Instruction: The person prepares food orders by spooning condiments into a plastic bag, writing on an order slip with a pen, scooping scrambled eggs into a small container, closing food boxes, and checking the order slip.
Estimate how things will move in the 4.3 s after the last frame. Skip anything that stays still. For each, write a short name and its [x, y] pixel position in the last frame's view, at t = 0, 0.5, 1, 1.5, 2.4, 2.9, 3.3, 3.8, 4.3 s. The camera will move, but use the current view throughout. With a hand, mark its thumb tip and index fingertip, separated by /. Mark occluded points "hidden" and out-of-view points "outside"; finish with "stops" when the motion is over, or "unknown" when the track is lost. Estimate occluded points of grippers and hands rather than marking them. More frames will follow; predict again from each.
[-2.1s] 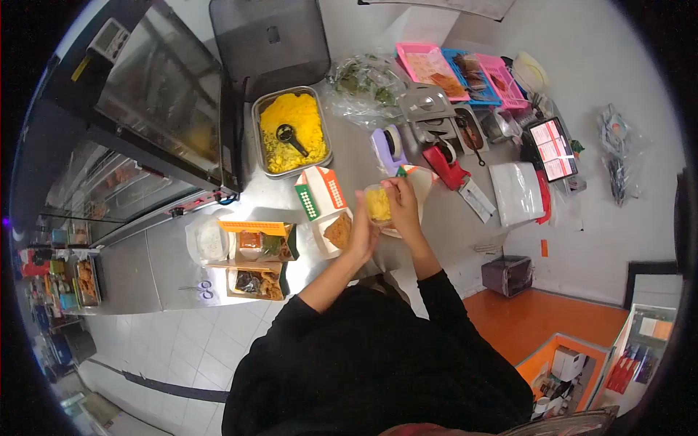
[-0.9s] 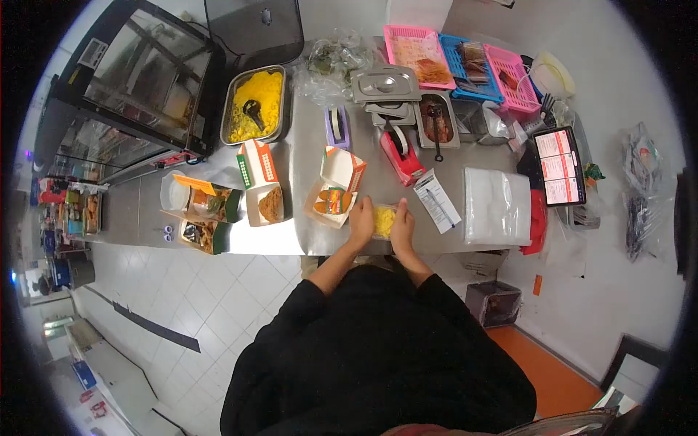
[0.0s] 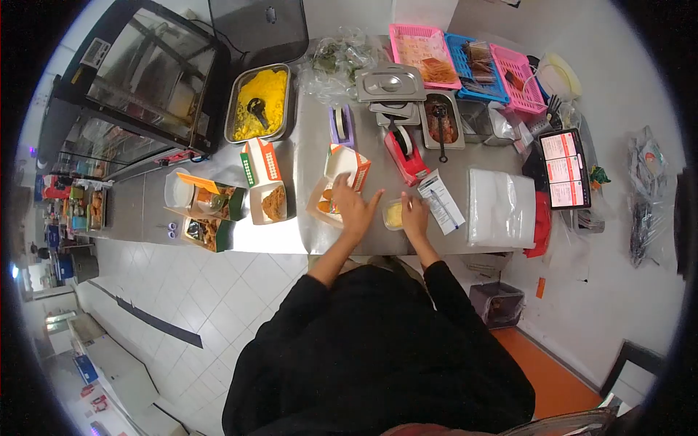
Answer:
small square food box with nuggets: [336, 193] [334, 216] [337, 218] [341, 222] [297, 235] [290, 241] [333, 188] [297, 199] [297, 199]
small square food box with fried chicken: [266, 193] [266, 193] [266, 193] [266, 193] [266, 193] [266, 193] [265, 191] [282, 203] [295, 209]
left hand: [379, 188]/[356, 177] [339, 256]/[331, 239] [312, 208]/[320, 208] [327, 204]/[324, 204] [292, 218]/[300, 214] [288, 218]/[304, 212] [283, 162]/[252, 157] [281, 239]/[274, 224] [261, 205]/[273, 209]
right hand: [404, 196]/[412, 198] [368, 229]/[366, 216] [343, 203]/[349, 192] [349, 209]/[349, 203] [324, 181]/[325, 190] [321, 223]/[318, 225] [352, 187]/[369, 182] [307, 221]/[301, 206] [286, 197]/[293, 185]

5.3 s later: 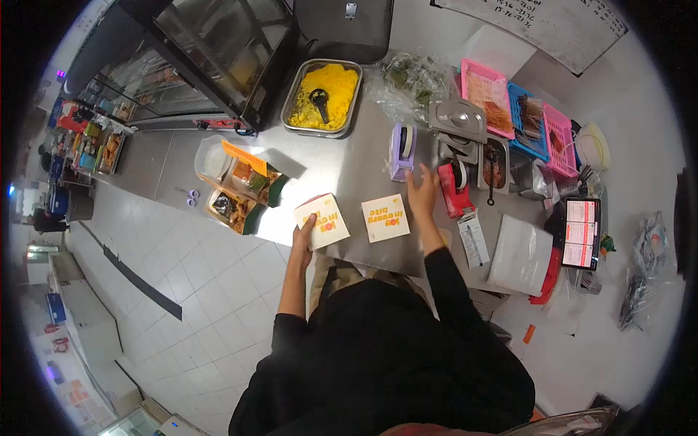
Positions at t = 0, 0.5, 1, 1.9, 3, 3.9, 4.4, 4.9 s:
small square food box with fried chicken: [322, 221] [344, 230] [355, 260] [382, 219] stops
long food box with greens and sauce packet: [252, 175] [252, 175] [252, 175] [269, 168] [299, 218] [298, 218] [298, 221] [297, 214]
left hand: [313, 214]/[317, 213] [331, 210]/[338, 215] [360, 247]/[363, 232] [296, 172]/[278, 155] [271, 232]/[259, 219] [255, 213]/[257, 216] [273, 247]/[260, 236] [261, 206]/[264, 211]
right hand: [402, 174]/[418, 165] [400, 177]/[396, 182] [376, 253]/[379, 256] [370, 191]/[383, 168] [318, 214]/[322, 194] [289, 223]/[295, 216] [328, 228]/[318, 202] [303, 185]/[312, 181]

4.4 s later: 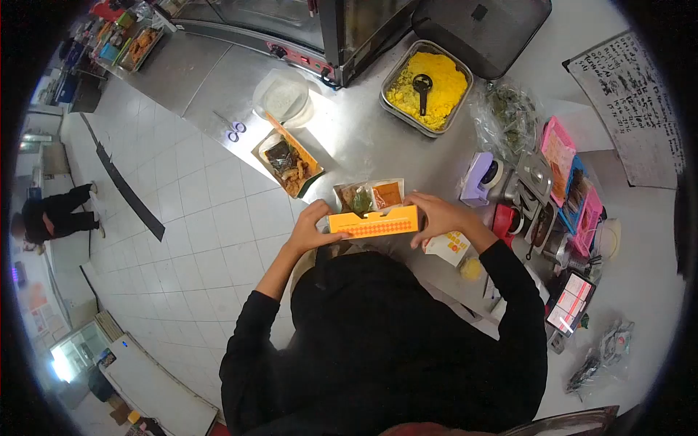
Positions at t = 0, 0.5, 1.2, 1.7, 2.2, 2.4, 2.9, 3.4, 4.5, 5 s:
long food box with greens and sauce packet: [371, 211] [365, 198] [367, 214] [364, 228] [358, 221] [359, 216] [362, 219] [396, 207] [407, 254] [387, 188]
left hand: [346, 237]/[330, 218] [335, 180]/[331, 183] [345, 206]/[337, 190] [342, 221]/[337, 205] [326, 207]/[325, 208] [327, 201]/[321, 208] [337, 199]/[327, 207] [364, 180]/[365, 183] [406, 230]/[410, 204] [367, 168]/[352, 174]
right hand: [412, 238]/[409, 207] [396, 180]/[401, 176] [368, 211]/[367, 216] [361, 234]/[357, 227] [385, 215]/[395, 200] [382, 205]/[392, 192] [384, 199]/[382, 193] [486, 195]/[481, 194] [427, 253]/[429, 251] [451, 157]/[448, 153]

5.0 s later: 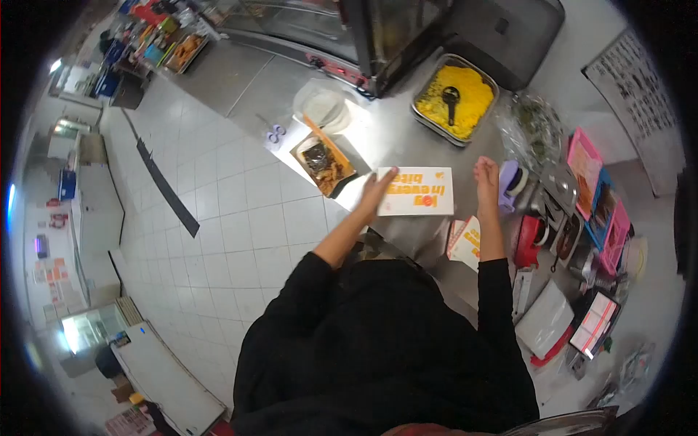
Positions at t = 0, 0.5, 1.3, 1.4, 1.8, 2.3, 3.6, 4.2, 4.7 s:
long food box with chicken and dark packet: [323, 160] [328, 162] [322, 179] [325, 181] [322, 178] [324, 174] [346, 178] [338, 184] [401, 218]
left hand: [395, 169]/[382, 178] [308, 189]/[314, 196] [325, 205]/[324, 186] [324, 209]/[323, 191] [316, 213]/[312, 189] [308, 199]/[296, 185] [309, 168]/[312, 176] [314, 166]/[321, 167] [377, 182]/[383, 188]
right hand: [474, 161]/[472, 158] [347, 168]/[348, 155] [364, 189]/[347, 174] [369, 193]/[350, 175] [367, 195]/[349, 173] [361, 180]/[358, 152] [358, 161]/[366, 152] [359, 160]/[363, 157] [503, 203]/[505, 202]

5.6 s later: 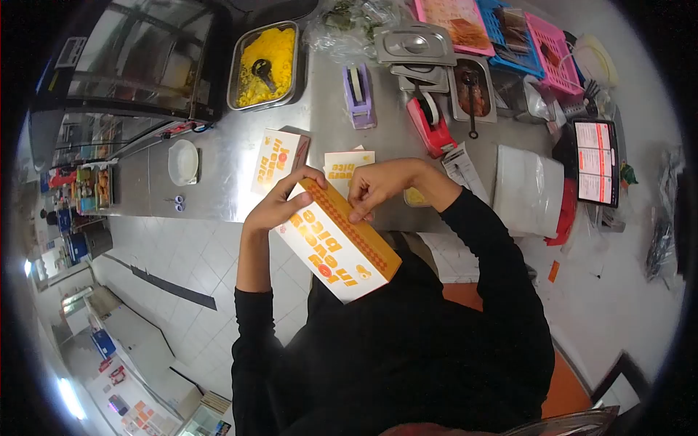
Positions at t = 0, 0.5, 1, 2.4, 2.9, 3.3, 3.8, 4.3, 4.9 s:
long food box with chicken and dark packet: [336, 240] [315, 225] [259, 170] [267, 165] stops
printed paper order slip: [465, 172] [465, 172] [465, 176] [290, 195] [285, 197] [275, 200] [277, 197] [276, 197] [309, 192]
left hand: [312, 199]/[321, 186] [260, 187]/[280, 176] [231, 189]/[243, 181] [320, 237]/[266, 161] [316, 241]/[253, 161] [310, 252]/[246, 166] [309, 251]/[243, 165] [307, 246]/[237, 164] [329, 242]/[280, 152]
right hand: [350, 222]/[369, 222] [384, 213]/[385, 209] [464, 156]/[472, 149] [367, 106]/[371, 105] [379, 114]/[376, 114] [382, 116]/[386, 111] [373, 115]/[383, 102] [382, 124]/[392, 112] [339, 177]/[375, 110]

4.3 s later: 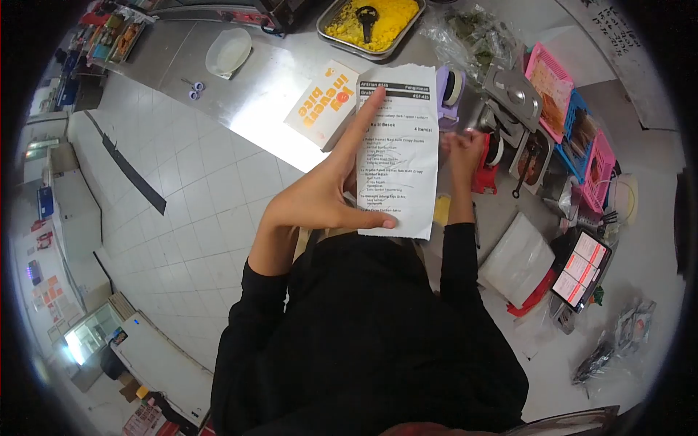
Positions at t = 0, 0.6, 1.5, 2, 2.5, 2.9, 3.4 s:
printed paper order slip: [397, 152] [429, 168] [411, 154] [407, 155] [408, 150] [392, 158] [382, 153]
left hand: [387, 218]/[379, 89] [404, 224]/[420, 112] [390, 182]/[403, 144] [386, 183]/[400, 145] [383, 185]/[398, 144] [380, 183]/[370, 127] [233, 177]/[237, 145]
right hand: [449, 136]/[462, 132] [453, 172]/[519, 145] [429, 172]/[451, 138] [419, 169]/[447, 154] [400, 159]/[400, 157] [386, 156]/[388, 127] [387, 154]/[400, 124]

